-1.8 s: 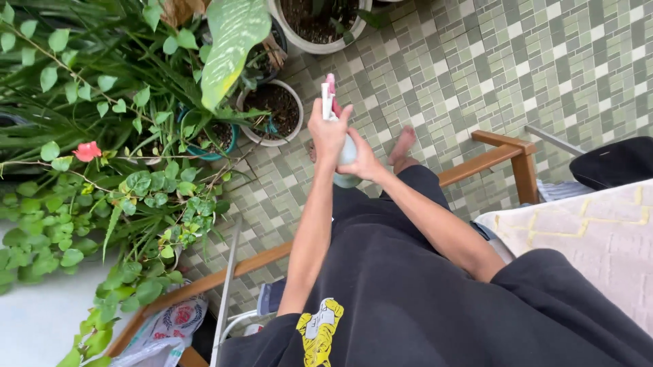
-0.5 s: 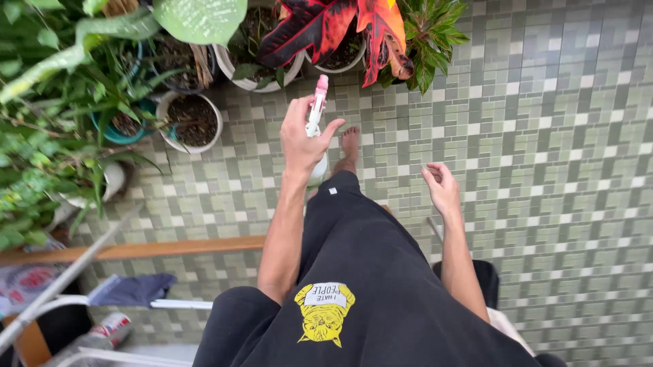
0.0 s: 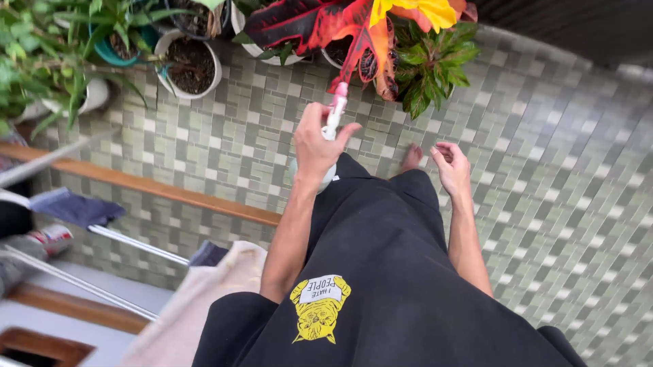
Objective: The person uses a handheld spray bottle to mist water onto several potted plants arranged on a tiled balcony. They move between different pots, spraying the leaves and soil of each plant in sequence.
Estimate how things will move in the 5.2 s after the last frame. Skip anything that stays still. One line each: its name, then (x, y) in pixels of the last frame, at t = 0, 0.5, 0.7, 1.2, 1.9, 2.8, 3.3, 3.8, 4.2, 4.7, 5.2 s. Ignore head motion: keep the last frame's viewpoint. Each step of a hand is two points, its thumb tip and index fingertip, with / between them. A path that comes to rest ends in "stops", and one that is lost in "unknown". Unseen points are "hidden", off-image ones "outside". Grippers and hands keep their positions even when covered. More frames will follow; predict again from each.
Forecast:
translucent spray bottle with pink nozzle: (326, 141) (422, 176) (432, 189) (447, 202) (461, 235) (520, 227) (565, 223) outside (643, 223) outside outside
left hand: (361, 125)/(331, 118) (443, 145)/(412, 151) (450, 158)/(419, 166) (463, 167)/(437, 182) (485, 212)/(449, 212) (563, 211)/(531, 202) (620, 217)/(568, 204) outside/(641, 209) (645, 252)/(589, 214) outside/(633, 222) outside
right hand: (433, 148)/(438, 143) (512, 139)/(513, 133) (515, 143)/(514, 139) (552, 227)/(549, 224) (485, 240)/(480, 206) (500, 262)/(519, 218) (540, 261)/(547, 219) (640, 234)/(641, 212) outside (636, 206)/(644, 203) outside

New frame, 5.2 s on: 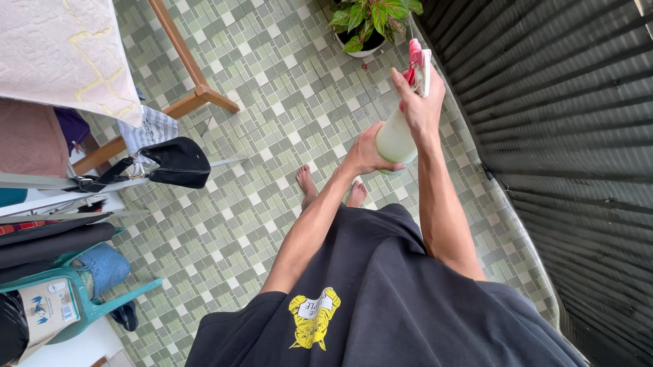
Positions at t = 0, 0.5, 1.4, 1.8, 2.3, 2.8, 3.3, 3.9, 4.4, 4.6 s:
translucent spray bottle with pink nozzle: (405, 112) (403, 107) (394, 114) (386, 134) (387, 134) (379, 120) (389, 150) (388, 150) (378, 141) (364, 123)
left hand: (403, 166)/(391, 135) (404, 162)/(392, 129) (397, 166)/(383, 137) (394, 177)/(384, 146) (394, 178)/(386, 150) (387, 165)/(377, 136) (396, 191)/(386, 166) (391, 192)/(383, 164) (380, 185)/(371, 156) (364, 172)/(357, 141)
right hand: (393, 71)/(407, 80) (388, 64)/(402, 61) (381, 73)/(390, 56) (375, 92)/(387, 101) (371, 99)/(382, 100) (361, 80)/(379, 89) (381, 112)/(390, 119) (381, 112)/(389, 121) (366, 100)/(376, 106) (353, 86)/(365, 90)

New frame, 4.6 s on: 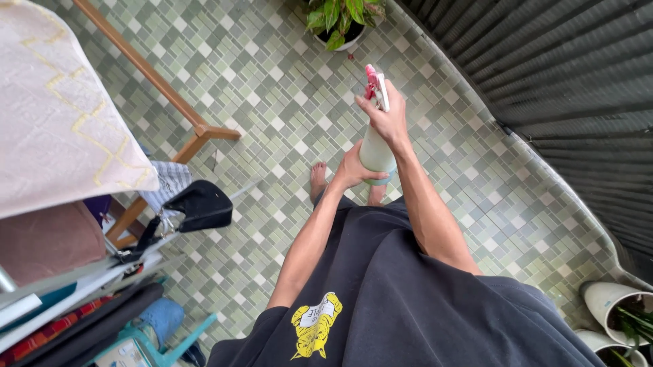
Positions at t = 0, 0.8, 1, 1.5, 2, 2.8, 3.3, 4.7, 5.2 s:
translucent spray bottle with pink nozzle: (377, 129) (316, 110) (339, 135) (398, 264) outside outside outside outside outside
left hand: (390, 178)/(373, 147) (322, 164)/(321, 126) (325, 183)/(333, 147) (350, 263)/(390, 249) outside/(444, 361) outside outside outside outside
right hand: (357, 97)/(369, 97) (292, 76)/(307, 77) (329, 108)/(340, 96) (411, 256)/(434, 251) outside outside outside outside outside

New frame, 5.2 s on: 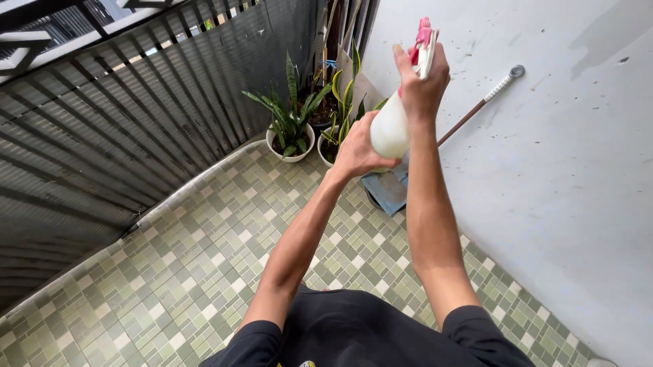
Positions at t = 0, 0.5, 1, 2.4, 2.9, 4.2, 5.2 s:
translucent spray bottle with pink nozzle: (403, 102) (389, 41) (362, 18) (224, 298) outside outside outside
left hand: (395, 161)/(381, 112) (380, 112)/(364, 60) (359, 85)/(339, 35) (275, 277)/(240, 296) outside outside outside
right hand: (400, 47)/(409, 55) outside outside (182, 328)/(174, 308) outside outside outside

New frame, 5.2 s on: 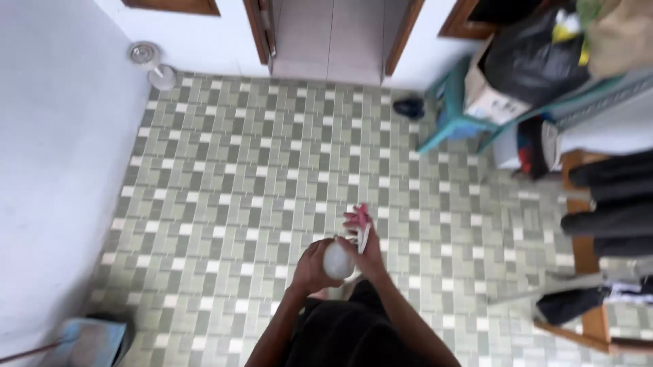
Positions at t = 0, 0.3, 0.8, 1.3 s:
translucent spray bottle with pink nozzle: (347, 247) (339, 171) (337, 26) outside
left hand: (343, 281)/(336, 239) (344, 201)/(329, 166) (344, 68)/(328, 30) outside
right hand: (338, 237)/(359, 204) (332, 148)/(339, 131) (339, 0)/outside outside

